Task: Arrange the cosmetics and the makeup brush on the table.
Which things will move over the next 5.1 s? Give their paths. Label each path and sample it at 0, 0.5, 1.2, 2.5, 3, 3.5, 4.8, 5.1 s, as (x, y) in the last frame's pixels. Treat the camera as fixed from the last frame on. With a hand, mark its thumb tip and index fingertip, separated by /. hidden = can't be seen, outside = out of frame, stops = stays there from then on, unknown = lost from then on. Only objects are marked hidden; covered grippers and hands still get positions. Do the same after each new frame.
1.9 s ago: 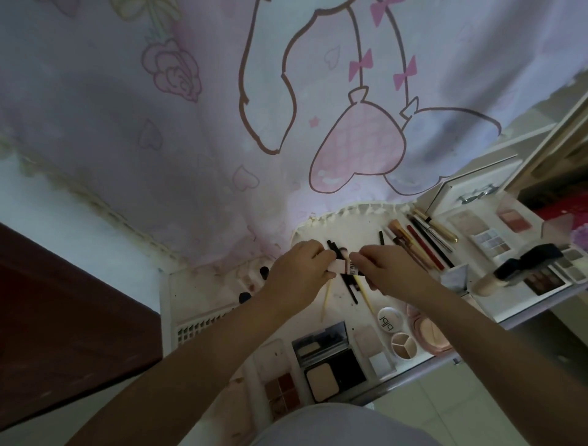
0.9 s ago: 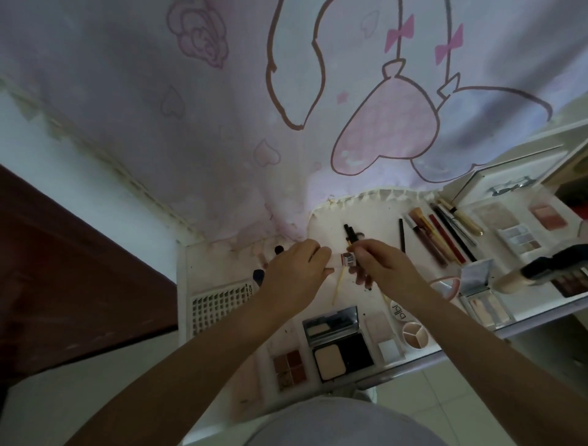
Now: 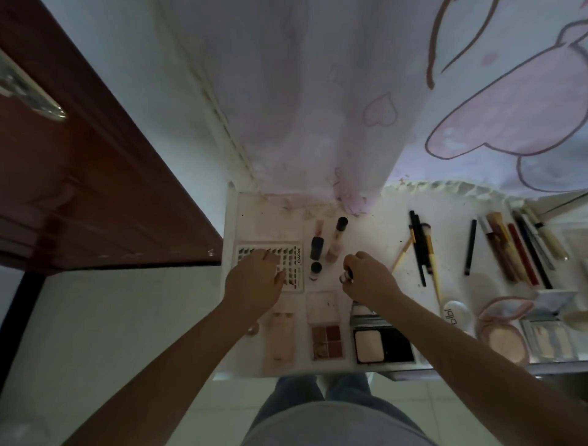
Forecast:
small bottle with black cap: (347, 275) (336, 269) stops
black makeup pencil: (470, 246) (470, 246) (470, 246) (537, 243) outside (521, 241) (493, 250) (493, 250)
yellow-handled makeup brush: (433, 262) (433, 262) (433, 262) (433, 262) (433, 262) (433, 262) (452, 244) (473, 260)
left hand: (281, 262)/(274, 252) (288, 267)/(272, 234) (289, 245)/(279, 224) (519, 234)/(494, 231) (587, 212)/(558, 205) (521, 225)/(503, 217) (407, 222)/(411, 216) (410, 226)/(421, 206)
right hand: (343, 275)/(345, 269) (326, 272)/(335, 269) (428, 259)/(437, 259) outside outside (552, 252)/(541, 259) (433, 256)/(425, 258) (436, 255)/(453, 261)

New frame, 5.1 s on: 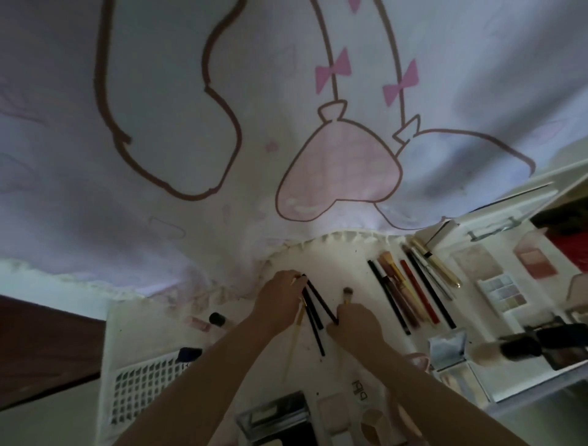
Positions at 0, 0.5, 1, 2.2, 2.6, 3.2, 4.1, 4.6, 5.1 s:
slim black makeup pencil: (321, 301) (397, 290) (439, 284) (377, 291) (393, 294) stops
black eyeliner pen: (312, 310) (312, 310) (312, 310) (312, 310) (319, 308) (389, 278) (389, 289) (379, 289) (374, 289)
left hand: (298, 293)/(305, 268) (402, 270)/(354, 278) (383, 271)/(376, 263) (311, 292)/(325, 288) (287, 318)/(300, 307) (298, 287)/(290, 273) (364, 269)/(359, 262) (349, 290)/(352, 286) (341, 274)/(341, 264)
right hand: (329, 320)/(340, 327) (404, 294)/(412, 304) (463, 304)/(490, 334) (384, 310)/(386, 316) (337, 314)/(340, 315) (401, 286)/(404, 286) (403, 299)/(405, 304) (384, 297)/(386, 299) (385, 311)/(386, 313)

